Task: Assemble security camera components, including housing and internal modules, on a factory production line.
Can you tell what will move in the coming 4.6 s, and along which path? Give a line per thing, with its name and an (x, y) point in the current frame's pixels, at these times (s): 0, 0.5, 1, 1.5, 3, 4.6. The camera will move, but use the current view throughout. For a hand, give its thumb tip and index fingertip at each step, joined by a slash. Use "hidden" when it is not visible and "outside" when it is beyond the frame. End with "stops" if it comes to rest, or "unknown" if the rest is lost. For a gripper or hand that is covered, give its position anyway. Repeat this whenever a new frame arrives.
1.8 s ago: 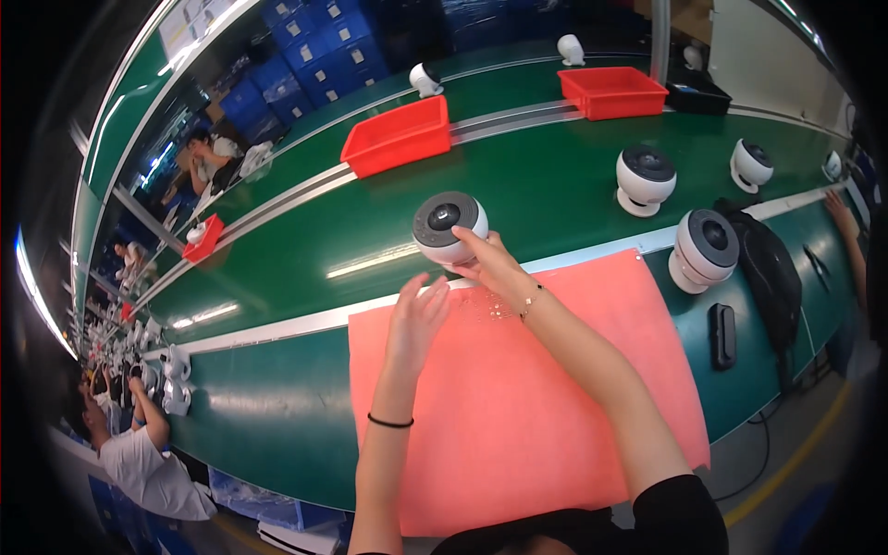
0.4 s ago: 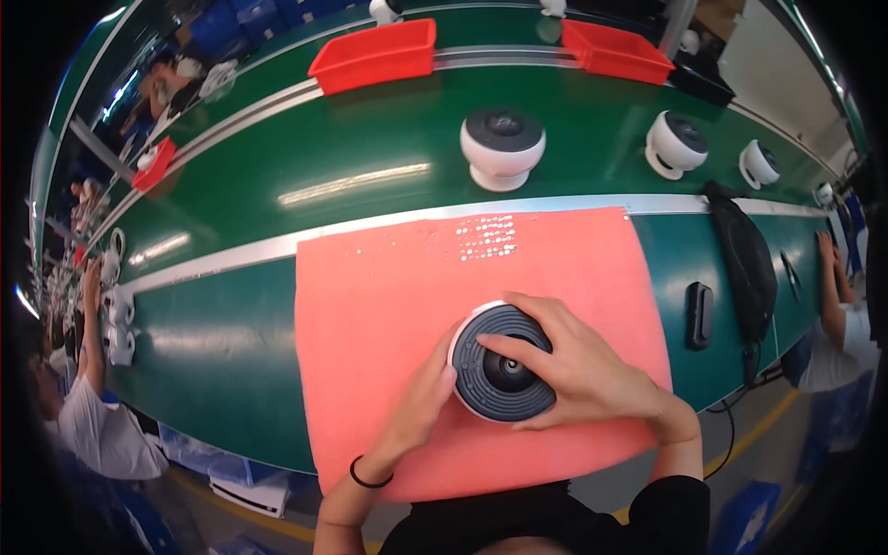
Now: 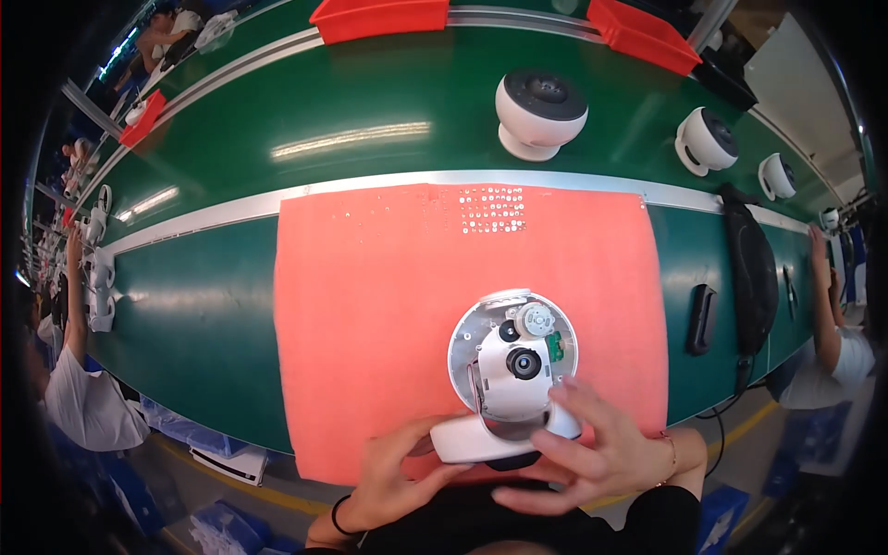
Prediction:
left hand: (463, 467)/(450, 419) (432, 445)/(443, 425) (483, 434)/(497, 419) (471, 395)/(475, 388) (473, 421)/(485, 409) (429, 407)/(431, 389)
right hand: (526, 465)/(499, 482) (568, 492)/(546, 462) (582, 451)/(555, 369) (563, 394)/(494, 315) (558, 480)/(553, 435) (566, 351)/(565, 334)

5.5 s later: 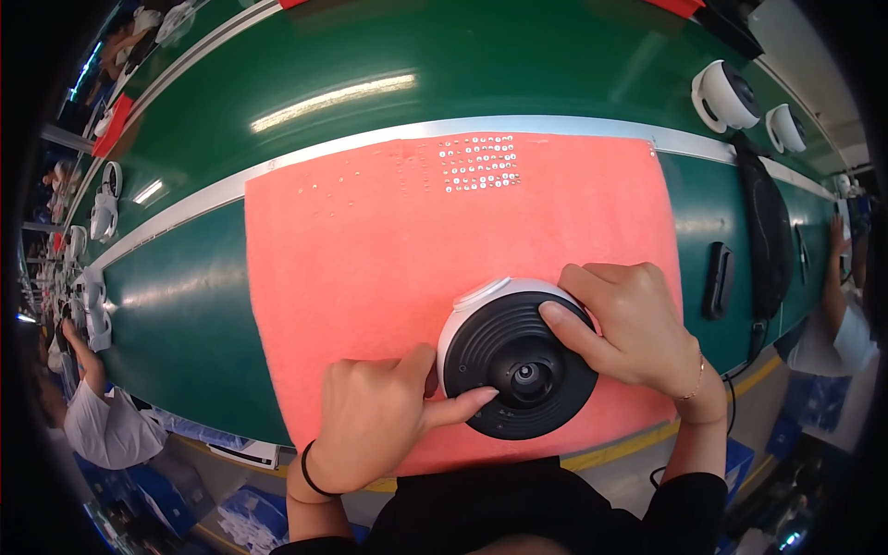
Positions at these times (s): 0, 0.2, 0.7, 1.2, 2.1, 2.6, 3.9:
white dome security camera: (518, 358) (520, 361) (518, 374) (473, 453) (432, 30) (653, 5) (653, 5)
left hand: (485, 397)/(415, 388) (484, 396)/(413, 392) (486, 395)/(468, 342) (439, 343)/(407, 217) (374, 162)/(406, 158) (419, 210)/(442, 215) (420, 241)/(431, 246)
right hand: (556, 316)/(582, 308) (552, 326)/(586, 309) (539, 346)/(531, 296) (488, 315)/(514, 173) (452, 29)/(454, 40) (512, 88)/(532, 83) (407, 264)/(408, 214)

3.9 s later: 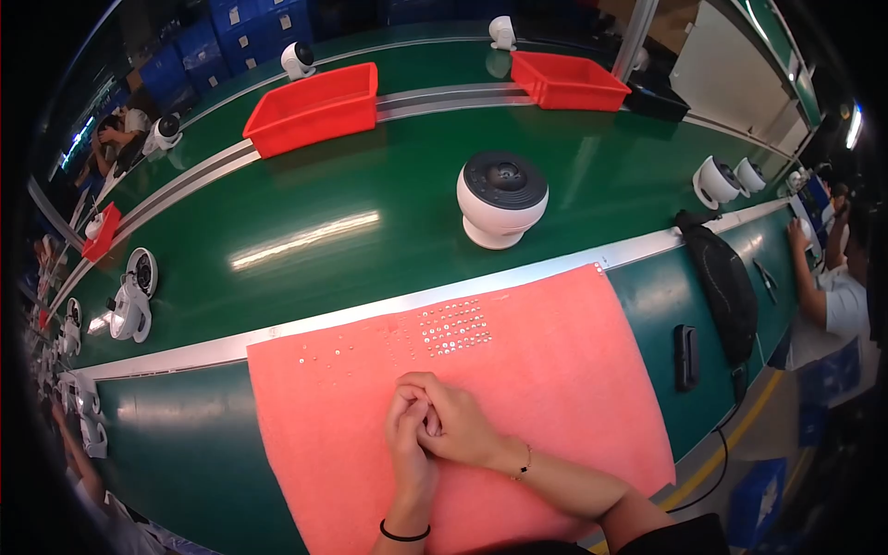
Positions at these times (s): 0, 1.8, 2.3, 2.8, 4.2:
white dome security camera: (132, 298) (132, 298) (132, 298) (132, 298) (232, 291)
right hand: (408, 420)/(403, 380) (414, 423)/(405, 385) (414, 425)/(404, 384) (417, 425)/(408, 385) (401, 374)/(370, 333)

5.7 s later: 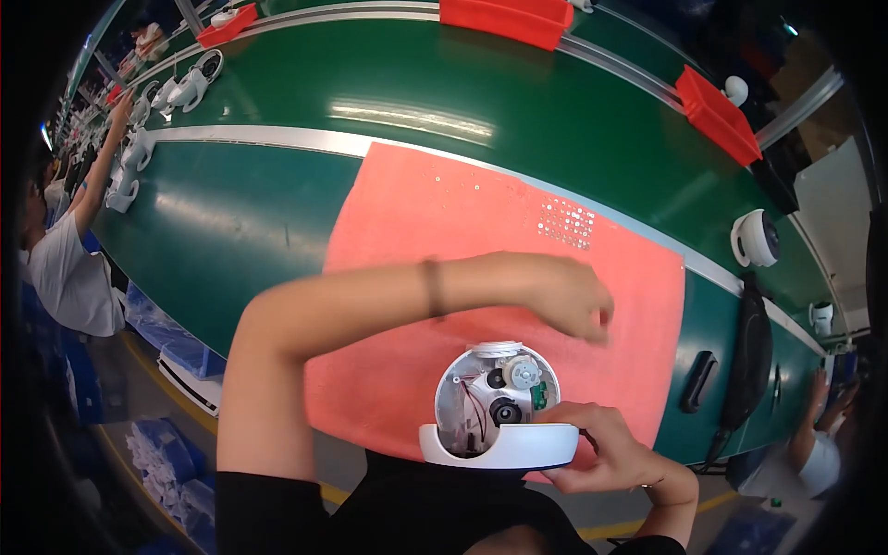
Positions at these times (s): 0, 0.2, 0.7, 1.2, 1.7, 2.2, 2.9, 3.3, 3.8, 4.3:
white dome security camera: (498, 405) (509, 411) (511, 412) (504, 407) (506, 402) (508, 395) (505, 395) (512, 393) (523, 262) (512, 138)
left hand: (584, 353)/(586, 333) (488, 323)/(496, 309) (459, 449)/(444, 411) (455, 437)/(418, 405) (451, 430)/(412, 403) (454, 422)/(415, 397) (443, 418)/(415, 387) (478, 438)/(477, 357) (451, 290)/(460, 197) (434, 109)/(475, 111)
right hand: (539, 483)/(527, 435) (556, 472)/(558, 416) (548, 455)/(555, 415) (544, 412)/(579, 406) (537, 420)/(565, 392) (508, 471)/(484, 435) (517, 450)/(518, 419) (527, 419)/(537, 354) (508, 323)/(568, 205) (493, 187)/(566, 122)

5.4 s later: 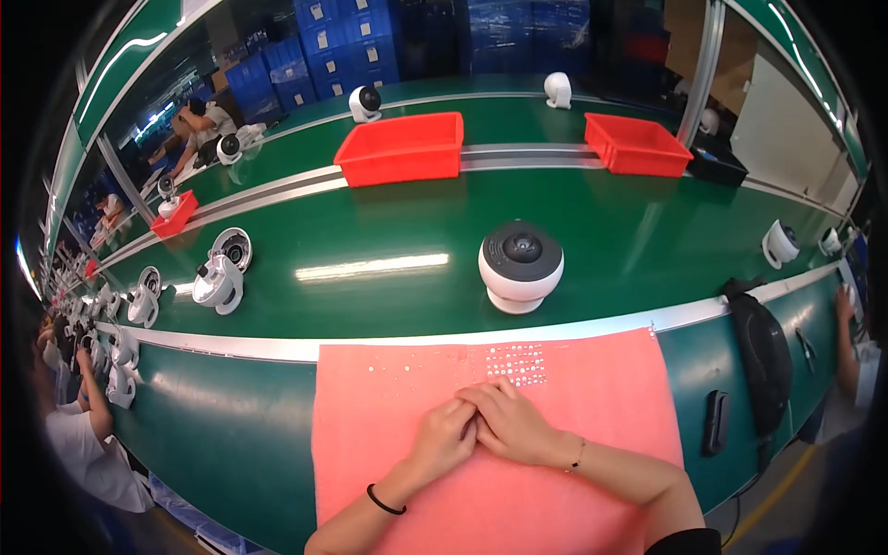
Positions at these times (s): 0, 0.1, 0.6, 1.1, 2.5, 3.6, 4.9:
white dome security camera: (222, 273) (222, 273) (222, 273) (222, 273) (222, 273) (309, 268) (422, 309)
right hand: (479, 423)/(463, 395) (480, 423)/(464, 394) (483, 423)/(468, 394) (483, 423)/(470, 395) (485, 423)/(471, 392) (490, 427)/(469, 409) (559, 373)/(547, 371)

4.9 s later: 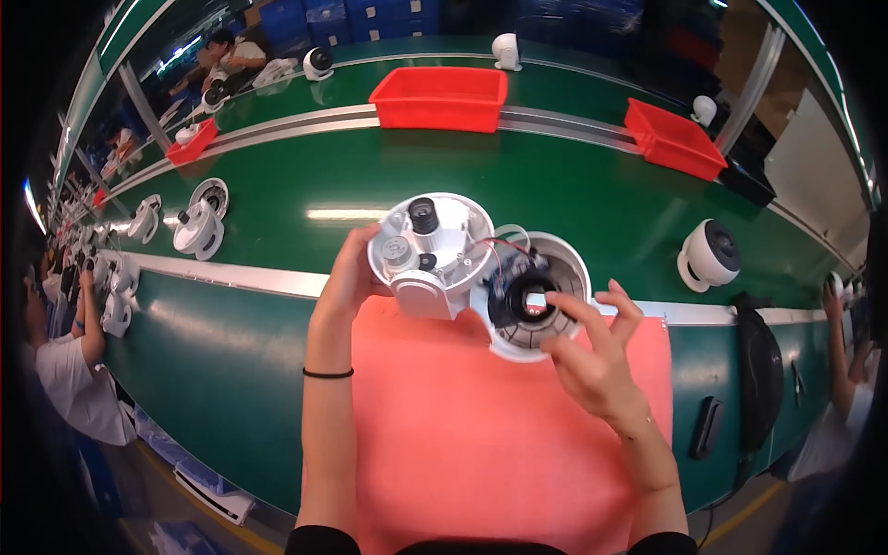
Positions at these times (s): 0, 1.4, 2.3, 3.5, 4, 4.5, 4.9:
white dome security camera: (441, 258) (344, 485) (308, 469) (134, 414) (291, 337) (539, 229) (576, 218)
white dome security camera: (201, 222) (201, 222) (201, 222) (201, 222) (201, 222) (201, 222) (257, 213)
left hand: (372, 222)/(407, 233) (397, 515)/(373, 494) (365, 504)/(335, 496) (330, 498)/(299, 382) (269, 305)/(331, 280) (392, 248)/(410, 245) (233, 230)/(249, 224)
right hand: (566, 348)/(555, 344) (456, 481)/(466, 450) (407, 479)/(417, 447) (338, 477)/(362, 379) (354, 412)/(427, 278) (552, 229)/(544, 239) (589, 218)/(564, 224)

